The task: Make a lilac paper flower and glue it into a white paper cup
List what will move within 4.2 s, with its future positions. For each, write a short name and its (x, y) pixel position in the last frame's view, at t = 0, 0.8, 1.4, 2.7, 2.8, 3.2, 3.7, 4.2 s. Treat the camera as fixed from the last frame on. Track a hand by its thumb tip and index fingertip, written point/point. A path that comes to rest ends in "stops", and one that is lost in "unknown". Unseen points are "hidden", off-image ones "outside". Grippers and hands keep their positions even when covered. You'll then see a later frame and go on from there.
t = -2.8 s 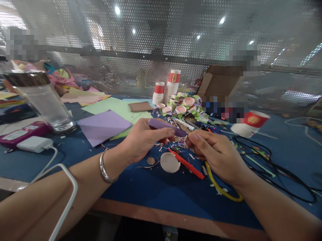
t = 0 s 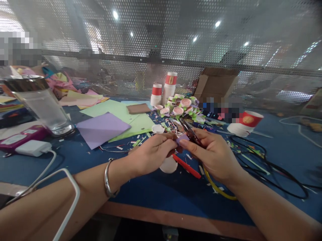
small lilac paper strip: (182, 139) (170, 124) (170, 122) (182, 134) (183, 137) (183, 138) (172, 160) (179, 147)
small dark thread snips: (190, 133) (187, 132) (187, 133) (192, 135) (197, 129) (194, 130) (190, 133) (188, 135)
left hand: (176, 143)/(171, 154) (168, 125)/(169, 137) (170, 126)/(169, 136) (179, 137)/(174, 147) (180, 138)/(173, 150) (183, 138)/(177, 154) (184, 149)/(174, 150) (183, 138)/(173, 141)
right hand: (178, 141)/(179, 142) (190, 126)/(186, 149) (189, 127)/(185, 150) (193, 125)/(196, 150) (199, 121)/(199, 145) (181, 138)/(184, 140) (177, 140)/(183, 146) (187, 131)/(197, 152)

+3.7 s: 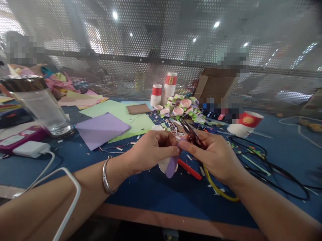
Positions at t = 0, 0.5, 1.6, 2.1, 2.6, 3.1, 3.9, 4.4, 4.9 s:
small lilac paper strip: (173, 161) (180, 148) (188, 153) (186, 154) (182, 160) (182, 159) (183, 159) (181, 154) (181, 143)
left hand: (185, 150)/(175, 152) (184, 139)/(174, 142) (189, 142)/(177, 145) (187, 143)/(178, 146) (193, 147)/(179, 149) (187, 154)/(180, 153) (194, 149)/(178, 147) (187, 146)/(176, 145) (190, 136)/(174, 138)
right hand: (179, 141)/(184, 147) (188, 132)/(199, 153) (186, 135)/(193, 156) (186, 135)/(195, 154) (182, 139)/(186, 146) (181, 140)/(186, 147) (182, 137)/(180, 140) (180, 138)/(185, 144) (188, 131)/(191, 149)

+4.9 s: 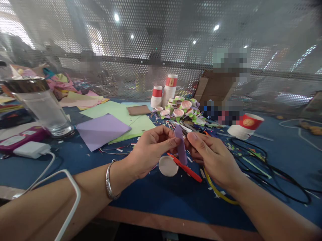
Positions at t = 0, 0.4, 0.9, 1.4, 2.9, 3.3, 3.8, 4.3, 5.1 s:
small lilac paper strip: (181, 145) (185, 151) (186, 152) (185, 153) (182, 139) (176, 136) (178, 134) (185, 139) (182, 140)
small dark thread snips: (189, 136) (191, 140) (191, 140) (191, 141) (207, 124) (199, 127) (193, 129) (200, 130) (193, 129)
left hand: (190, 139)/(174, 140) (191, 143)/(177, 145) (188, 144)/(177, 146) (188, 144)/(177, 145) (179, 143)/(173, 143) (170, 136)/(167, 136) (171, 133)/(174, 136) (176, 133)/(172, 131) (187, 141)/(175, 143)
right hand: (188, 134)/(191, 151) (187, 136)/(192, 153) (186, 136)/(192, 154) (187, 136)/(198, 155) (193, 131)/(196, 138) (190, 133)/(193, 142) (189, 134)/(187, 143) (185, 137)/(189, 141) (181, 135)/(184, 142)

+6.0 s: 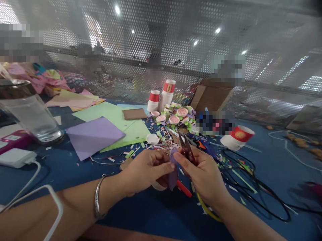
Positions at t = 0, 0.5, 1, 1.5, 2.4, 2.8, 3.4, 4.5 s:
small lilac paper strip: (173, 169) (173, 168) (172, 169) (175, 169) (166, 156) (175, 168) (174, 169) (154, 142)
small dark thread snips: (187, 149) (187, 150) (186, 150) (188, 150) (194, 139) (187, 146) (190, 148) (206, 165)
left hand: (182, 168)/(173, 173) (186, 175)/(173, 178) (186, 175)/(171, 179) (189, 174)/(173, 180) (173, 155)/(167, 159) (181, 169)/(171, 172) (181, 166)/(171, 168) (158, 141)/(156, 146)
right hand: (174, 153)/(178, 160) (173, 153)/(175, 160) (174, 153)/(176, 160) (174, 154)/(176, 161) (188, 145)/(186, 150) (177, 153)/(178, 157) (178, 153)/(179, 159) (204, 167)/(205, 166)

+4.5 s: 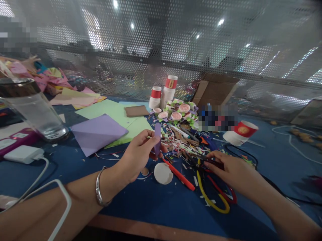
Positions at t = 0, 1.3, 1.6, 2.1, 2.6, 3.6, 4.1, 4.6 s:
small lilac paper strip: (157, 138) (162, 142) (162, 141) (163, 140) (159, 136) (168, 153) (180, 176) (182, 191)
orange marker pen: (180, 175) (180, 175) (180, 175) (180, 175) (180, 175) (195, 164) (195, 169) (193, 175)
left hand: (161, 136)/(159, 142) (166, 139)/(161, 145) (166, 139)/(162, 144) (167, 138)/(162, 143) (162, 134)/(160, 139) (173, 151)/(168, 155) (189, 175)/(177, 176) (178, 184)/(178, 188)
right hand: (207, 161)/(207, 161) (209, 143)/(213, 144) (208, 143)/(212, 144) (209, 143)/(212, 145) (206, 142)/(208, 145) (193, 160)/(184, 160) (184, 165)/(186, 165) (182, 172)/(186, 178)

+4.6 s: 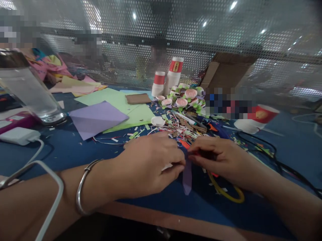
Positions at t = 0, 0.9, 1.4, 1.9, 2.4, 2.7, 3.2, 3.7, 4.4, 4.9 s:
small lilac paper strip: (187, 175) (187, 173) (187, 172) (188, 170) (186, 169) (186, 168) (185, 160) stops
orange marker pen: (200, 158) (201, 146) (198, 148) (201, 144) (214, 140) (212, 143) (207, 145) (206, 145) (206, 146) (205, 147)
left hand: (182, 167)/(182, 172) (178, 192)/(180, 187) (190, 205)/(189, 188) (185, 193)/(187, 187) (189, 212)/(189, 188) (183, 194)/(189, 188) (182, 193)/(190, 190) (193, 223)/(189, 192) (191, 215)/(187, 193) (184, 200)/(188, 192)
right hand: (187, 156)/(191, 163) (193, 167)/(190, 138) (191, 166)/(186, 137) (196, 166)/(189, 137) (204, 142)/(203, 141) (203, 144)/(202, 146) (198, 147)/(198, 149) (196, 147)/(195, 148) (196, 148)/(196, 150) (194, 149)/(194, 150)

